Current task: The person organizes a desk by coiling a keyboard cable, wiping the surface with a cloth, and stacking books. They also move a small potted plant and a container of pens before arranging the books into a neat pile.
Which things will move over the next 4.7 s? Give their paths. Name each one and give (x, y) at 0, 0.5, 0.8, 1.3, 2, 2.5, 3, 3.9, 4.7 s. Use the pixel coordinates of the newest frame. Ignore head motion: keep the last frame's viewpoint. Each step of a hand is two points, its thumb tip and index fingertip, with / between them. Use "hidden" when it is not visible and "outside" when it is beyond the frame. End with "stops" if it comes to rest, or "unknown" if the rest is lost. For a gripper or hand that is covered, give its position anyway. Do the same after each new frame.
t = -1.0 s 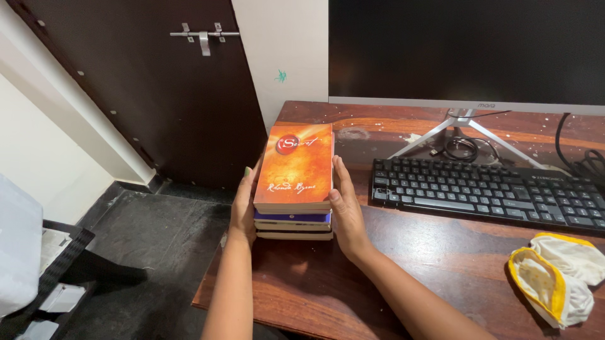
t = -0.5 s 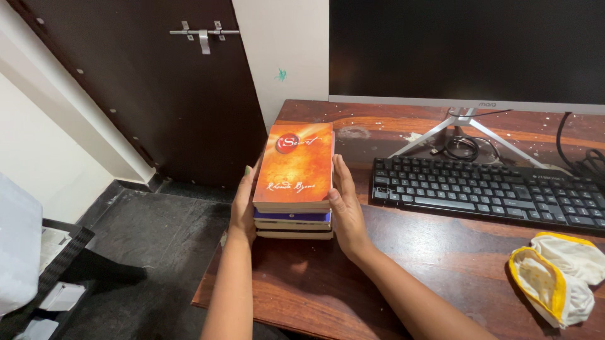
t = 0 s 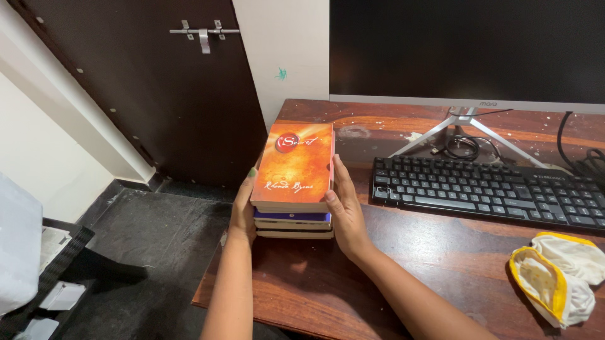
stack of books with an orange book on top: (293, 180) (293, 181) (293, 182) (291, 182) (299, 154) (298, 136) (285, 140) (296, 94) (298, 90)
left hand: (253, 171)/(266, 160) (255, 174)/(267, 158) (256, 173)/(264, 153) (242, 196)/(243, 172) (271, 169)/(257, 160) (266, 153)/(255, 145) (260, 159)/(241, 151) (272, 104)/(269, 105) (289, 115)/(261, 115)
right hand: (327, 192)/(337, 158) (328, 195)/(328, 168) (326, 196)/(329, 168) (319, 204)/(328, 163) (309, 183)/(326, 149) (306, 166)/(321, 135) (292, 176)/(308, 138) (296, 121)/(316, 90) (301, 126)/(338, 101)

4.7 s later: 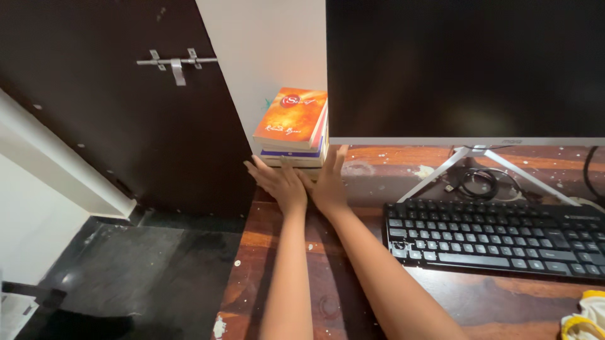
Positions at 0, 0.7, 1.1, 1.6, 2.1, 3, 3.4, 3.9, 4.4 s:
left hand: (283, 158)/(251, 157) (359, 241)/(334, 212) (528, 275)/(486, 225) (520, 276)/(493, 226) (519, 274)/(492, 226) (523, 273)/(492, 225) (522, 273)/(506, 222) (533, 279)/(531, 245) (534, 282)/(526, 251)
right hand: (297, 169)/(336, 139) (361, 263)/(350, 255) (545, 265)/(547, 242) (543, 256)/(547, 227) (548, 252)/(545, 226) (548, 251)/(546, 226) (545, 254)/(548, 220) (570, 255)/(557, 237) (576, 257)/(563, 250)

